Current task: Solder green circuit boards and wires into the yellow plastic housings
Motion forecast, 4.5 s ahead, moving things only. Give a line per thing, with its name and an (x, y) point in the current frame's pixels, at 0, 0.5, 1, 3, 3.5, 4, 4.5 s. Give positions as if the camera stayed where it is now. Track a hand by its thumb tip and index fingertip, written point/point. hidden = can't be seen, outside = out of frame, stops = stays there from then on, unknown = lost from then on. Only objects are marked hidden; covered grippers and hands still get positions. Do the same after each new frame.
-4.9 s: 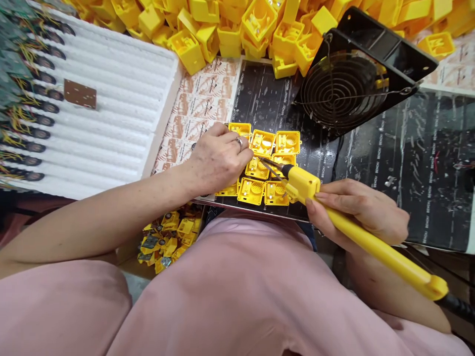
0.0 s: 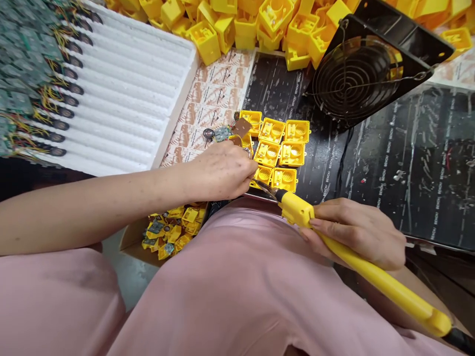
yellow soldering gun: (334, 240) (349, 234) (354, 224) hidden hidden hidden (441, 146)
wired green and brown circuit board assembly: hidden hidden hidden hidden outside (215, 84) (317, 151)
left hand: (242, 175)/(236, 179) (242, 173)/(238, 179) (248, 162)/(244, 168) (251, 165)/(257, 166) (67, 47)/(14, 32) (237, 147)/(224, 134) (320, 133)/(316, 144)
right hand: (296, 228)/(308, 234) (323, 230)/(327, 226) (322, 211)/(363, 190) unknown

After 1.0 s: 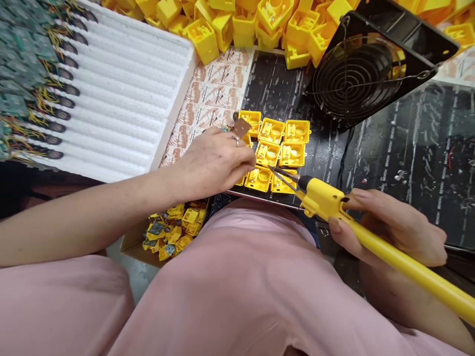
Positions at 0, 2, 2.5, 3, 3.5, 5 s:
yellow soldering gun: (356, 227) hidden hidden hidden (446, 148) outside
wired green and brown circuit board assembly: hidden hidden outside (213, 84) (318, 152) (273, 134)
left hand: (247, 163)/(244, 169) (251, 165)/(257, 167) (60, 47)/(5, 31) (236, 149)/(223, 135) (321, 134)/(317, 145) (276, 120)/(271, 123)

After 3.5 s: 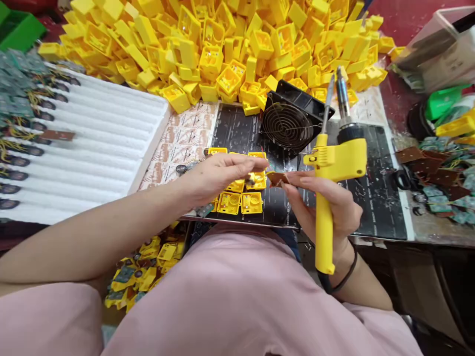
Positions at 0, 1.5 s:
yellow soldering gun: (330, 173) (378, 177)
wired green and brown circuit board assembly: (267, 179) (241, 164)
left hand: (267, 165)/(270, 172) (240, 153)/(239, 155)
right hand: (284, 189)/(296, 183) (421, 198)/(395, 160)

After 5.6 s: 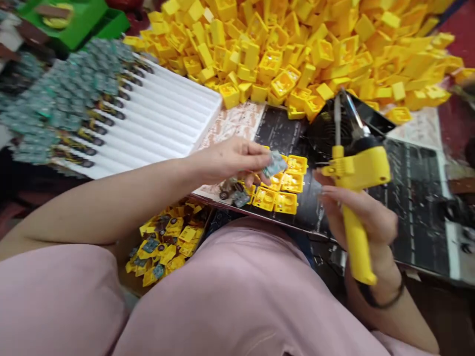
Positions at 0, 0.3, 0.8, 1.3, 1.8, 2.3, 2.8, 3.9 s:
yellow soldering gun: hidden (373, 194) (385, 203) (407, 224) (372, 233) (366, 233) (376, 230) (368, 229)
wired green and brown circuit board assembly: (272, 165) (311, 190) (293, 192) hidden hidden hidden hidden hidden
left hand: (287, 161)/(269, 170) (305, 172)/(311, 183) (319, 179)/(309, 185) (279, 179)/(274, 182) (280, 173)/(275, 177) (283, 178)/(275, 183) (281, 178)/(273, 181) (283, 172)/(277, 175)

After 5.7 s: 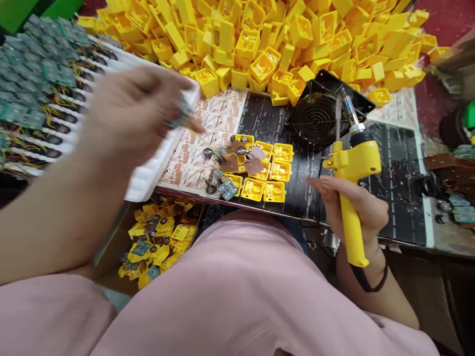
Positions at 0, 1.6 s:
yellow soldering gun: (350, 176) (366, 236)
right hand: (315, 191)/(320, 179) (340, 225)/(360, 206)

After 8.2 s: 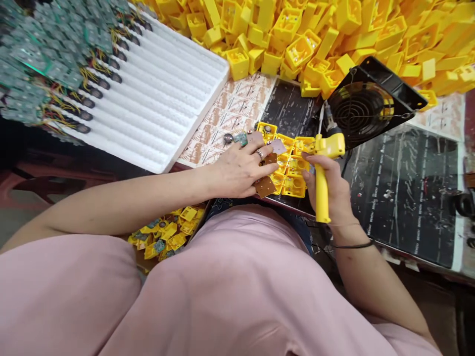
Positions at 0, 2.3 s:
yellow soldering gun: (324, 163) (283, 178)
batch of yellow plastic housings: (281, 164) (173, 223)
left hand: (255, 182)/(272, 166) (184, 213)/(188, 203)
right hand: (301, 173)/(302, 159) (267, 187)/(274, 177)

